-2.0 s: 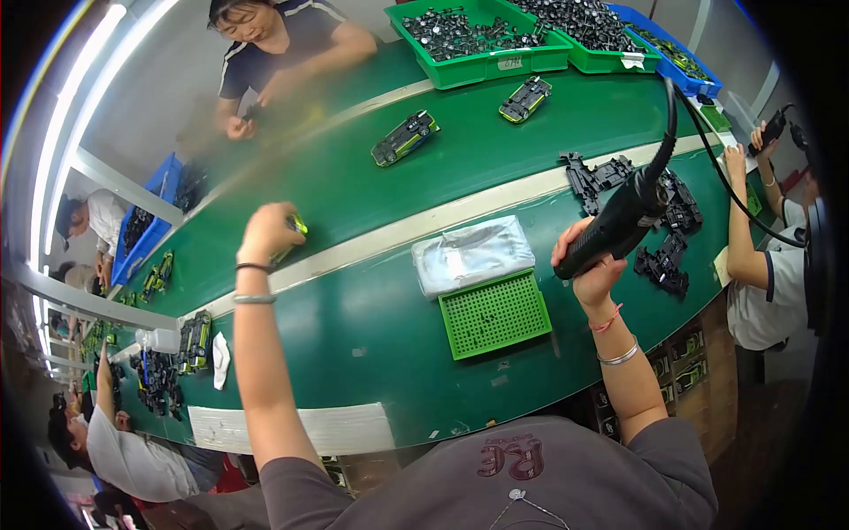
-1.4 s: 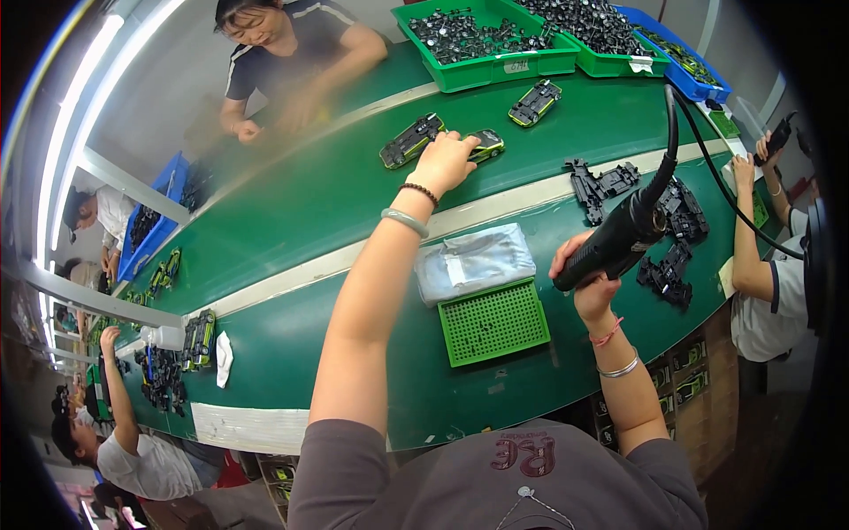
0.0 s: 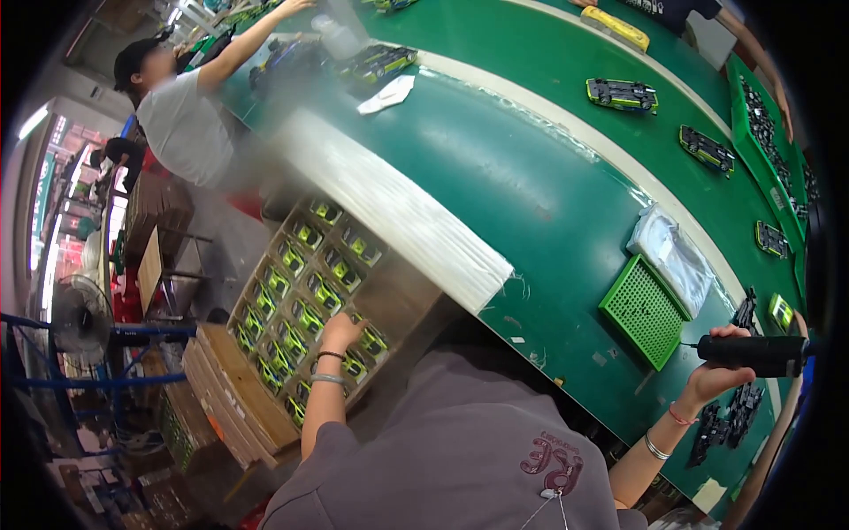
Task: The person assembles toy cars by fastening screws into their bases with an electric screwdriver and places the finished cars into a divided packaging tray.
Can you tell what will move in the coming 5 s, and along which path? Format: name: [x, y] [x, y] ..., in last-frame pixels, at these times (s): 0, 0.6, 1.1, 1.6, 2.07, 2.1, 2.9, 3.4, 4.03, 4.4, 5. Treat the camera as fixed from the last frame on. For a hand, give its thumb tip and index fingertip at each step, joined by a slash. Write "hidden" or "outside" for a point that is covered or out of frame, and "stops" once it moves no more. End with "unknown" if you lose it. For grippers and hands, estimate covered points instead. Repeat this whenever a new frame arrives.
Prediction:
lime green and black toy car: [371, 60] [371, 60] [371, 60] [379, 72] [376, 81] [379, 79] [354, 37] [614, 182] [591, 216] [585, 230] [695, 256]
lime green and black toy car: [387, 65] [387, 65] [387, 65] [390, 59] [389, 64] [392, 62] [370, 43] [638, 194] [615, 172] stops
left hand: [368, 321]/[351, 327] [404, 129]/[392, 135] [394, 69]/[372, 51] [409, 77]/[376, 51] [402, 84]/[380, 51] [404, 84]/[382, 50] [367, 61]/[352, 16] [556, 206]/[625, 158] [541, 213]/[570, 199] [538, 240]/[562, 219] [649, 252]/[682, 244]
right hand: [752, 383]/[736, 329] [743, 376]/[732, 325] [740, 390]/[729, 338] [740, 386]/[731, 335] [741, 385]/[731, 335] [741, 388]/[731, 337] [731, 394]/[720, 335] [729, 400]/[719, 336] [731, 395]/[719, 330] [727, 391]/[714, 328] [726, 400]/[719, 333]

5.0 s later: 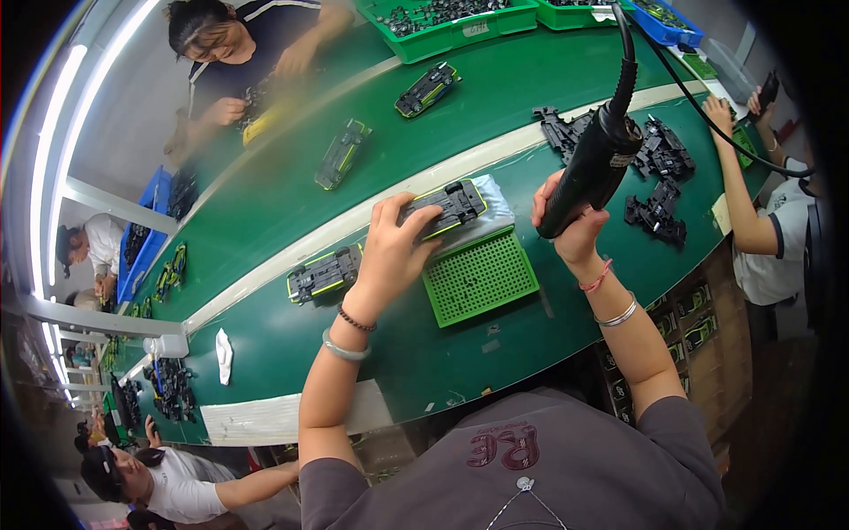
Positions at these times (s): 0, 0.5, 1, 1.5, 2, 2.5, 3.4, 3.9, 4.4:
black electric screwdriver: [592, 172] [542, 108] [499, 108] [524, 106] [528, 110] [552, 92] [522, 108] [570, 132] [426, 110]
lime green and black toy car: [442, 211] [455, 212] [446, 214] [448, 214] [450, 213] [425, 207] [442, 218] [430, 214] [425, 225]
left hand: [431, 244]/[435, 210] [451, 239]/[455, 210] [450, 242]/[451, 211] unknown
right hand: [611, 222]/[547, 192] [571, 162]/[492, 144] [510, 139]/[470, 157] [547, 139]/[482, 147] [551, 143]/[483, 147] [560, 133]/[509, 119] [546, 136]/[480, 152] [638, 182]/[498, 166] [467, 144]/[387, 167]

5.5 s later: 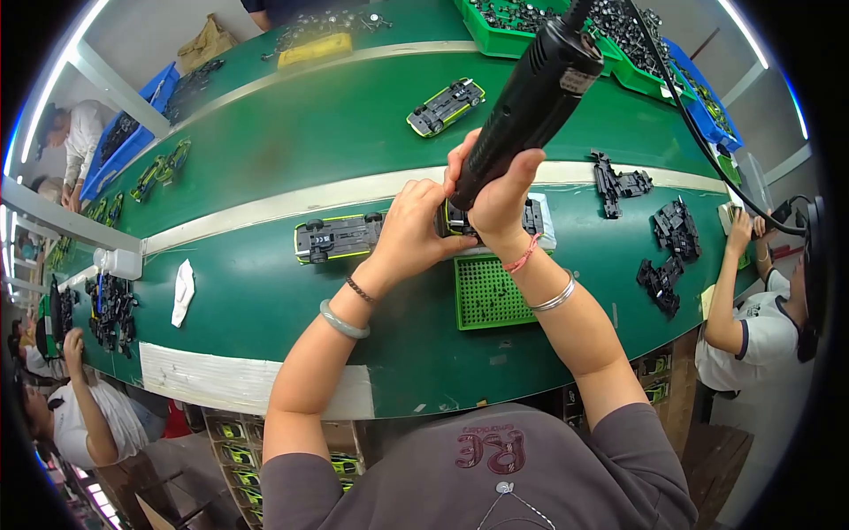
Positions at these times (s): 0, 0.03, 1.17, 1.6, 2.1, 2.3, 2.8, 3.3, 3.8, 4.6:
black electric screwdriver: [527, 111] [531, 112] [685, 226] [696, 245] [679, 248] [686, 245] [696, 247] [703, 223] [632, 163] [621, 157]
lime green and black toy car: [488, 217] [488, 217] [146, 310] [168, 321] [168, 321] [168, 321] hidden hidden hidden hidden
lime green and black toy car: [340, 237] [340, 237] [340, 237] [340, 237] [340, 237] [340, 237] [340, 237] [474, 206] [498, 220] [498, 220]
left hand: [468, 240]/[455, 193] [468, 241]/[456, 192] [147, 311]/[134, 316] [457, 287]/[450, 250] [542, 282]/[534, 271] [521, 287]/[511, 283] [439, 285]/[444, 226] [455, 233]/[452, 178] [484, 244]/[484, 194] [486, 246]/[488, 197]
right hand: [540, 154]/[458, 151] [547, 157]/[461, 150] [712, 276]/[640, 211] [721, 296]/[644, 235] [705, 299]/[633, 234] [712, 294]/[641, 227] [718, 301]/[656, 232] [716, 284]/[643, 203] [642, 203]/[567, 170] [634, 189]/[564, 173]

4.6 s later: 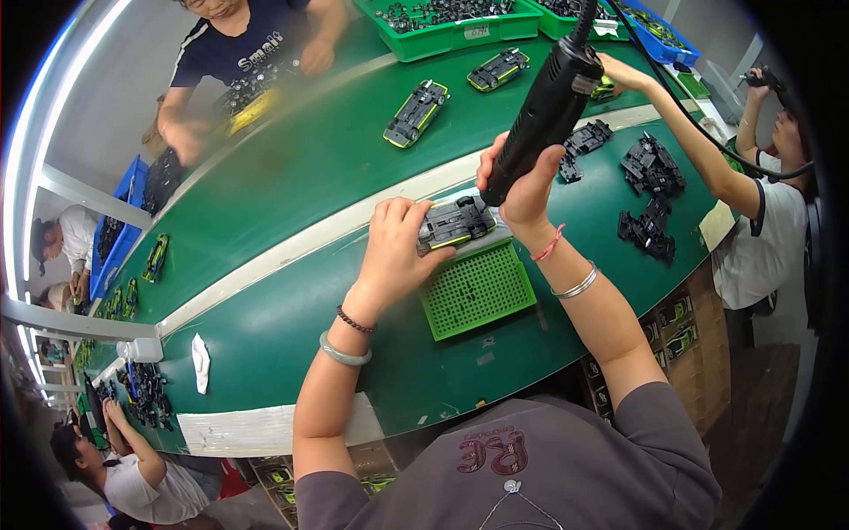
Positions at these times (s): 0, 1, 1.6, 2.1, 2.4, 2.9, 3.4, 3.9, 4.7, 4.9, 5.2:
black electric screwdriver: [544, 119] [433, 129] [406, 137] [430, 119] [487, 115] [622, 195] [607, 182] [617, 175] [623, 176] [621, 178] [624, 184]
lime green and black toy car: [448, 224] [440, 230] [436, 228] [434, 230] [425, 233] [432, 226] [178, 404] [187, 411] stops
lime green and black toy car: [415, 113] [415, 113] [415, 113] [415, 113] [415, 113] [415, 113] [415, 113] [415, 113] [454, 182] [449, 222] [451, 222]
left hand: [446, 251]/[431, 205] [420, 259]/[399, 213] [424, 259]/[400, 219] [421, 259]/[395, 212] [423, 247]/[412, 240] [431, 250]/[417, 200] [185, 401]/[168, 403] [227, 247]/[203, 235] [429, 216]/[430, 161] [424, 255]/[432, 212] [432, 253]/[440, 214]
right hand: [567, 148]/[493, 157] [465, 188]/[385, 186] [419, 184]/[376, 194] [466, 170]/[383, 178] [542, 163]/[408, 166] [638, 243]/[573, 202] [608, 228]/[588, 174] [575, 182]/[613, 139] [587, 190]/[602, 159] [612, 207]/[585, 171] [623, 215]/[582, 184]

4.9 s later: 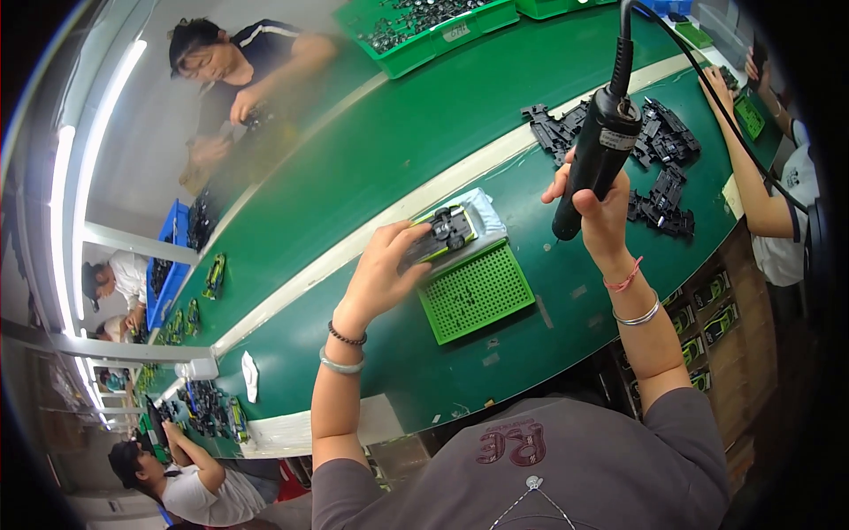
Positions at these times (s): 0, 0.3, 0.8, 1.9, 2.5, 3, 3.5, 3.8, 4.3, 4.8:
black electric screwdriver: [597, 162] [602, 167] [597, 172] [577, 205] [504, 119] [470, 127] [477, 130] [536, 173] [572, 183] [559, 191]
left hand: [426, 266]/[425, 226] [435, 263]/[434, 227] [452, 289]/[461, 284] [448, 270]/[454, 267] [427, 266]/[420, 233] [426, 269]/[422, 237] [426, 266]/[419, 236] [458, 299]/[455, 295] [452, 275]/[447, 270] [450, 274]/[442, 267]
right hand: [581, 198]/[564, 160] [597, 205]/[566, 174] [611, 234]/[564, 192] [661, 271]/[492, 206] [541, 166]/[462, 153] [487, 147]/[448, 173] [509, 157]/[449, 166] [585, 245]/[476, 205] [655, 243]/[489, 198] [637, 261]/[473, 207]

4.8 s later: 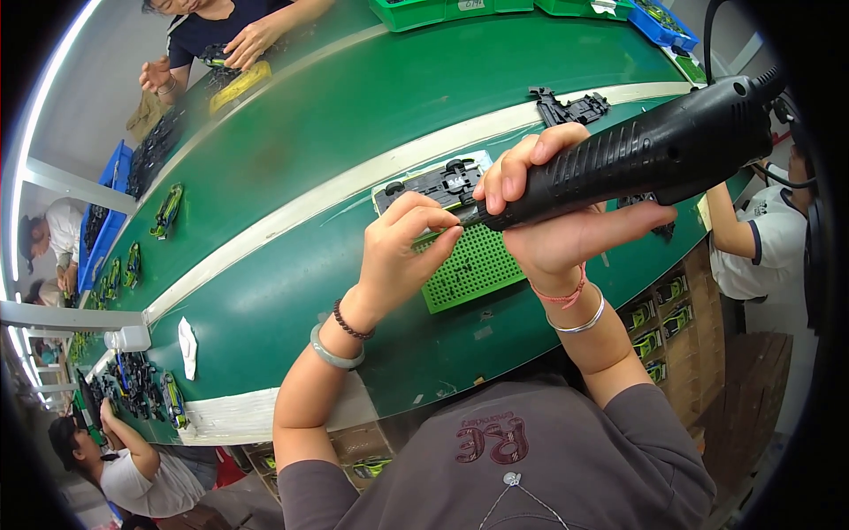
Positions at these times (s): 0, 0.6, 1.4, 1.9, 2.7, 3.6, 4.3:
black electric screwdriver: [630, 156] [425, 77] [344, 108] [604, 92] [590, 147] [597, 120] [592, 120]
lime green and black toy car: [428, 188] [431, 197] [430, 192] [342, 175] [333, 134] hidden [359, 439]
left hand: [458, 231]/[453, 221] [401, 235]/[384, 182] [405, 235]/[380, 195] [312, 180]/[303, 145] [360, 98]/[349, 89] [249, 478]/[226, 478] [350, 441]/[353, 454]
right hand: [678, 233]/[542, 151] [473, 127]/[373, 138] [364, 151]/[353, 174] [636, 145]/[539, 113] [612, 189]/[546, 165] [634, 136]/[562, 123] [625, 132]/[557, 123]

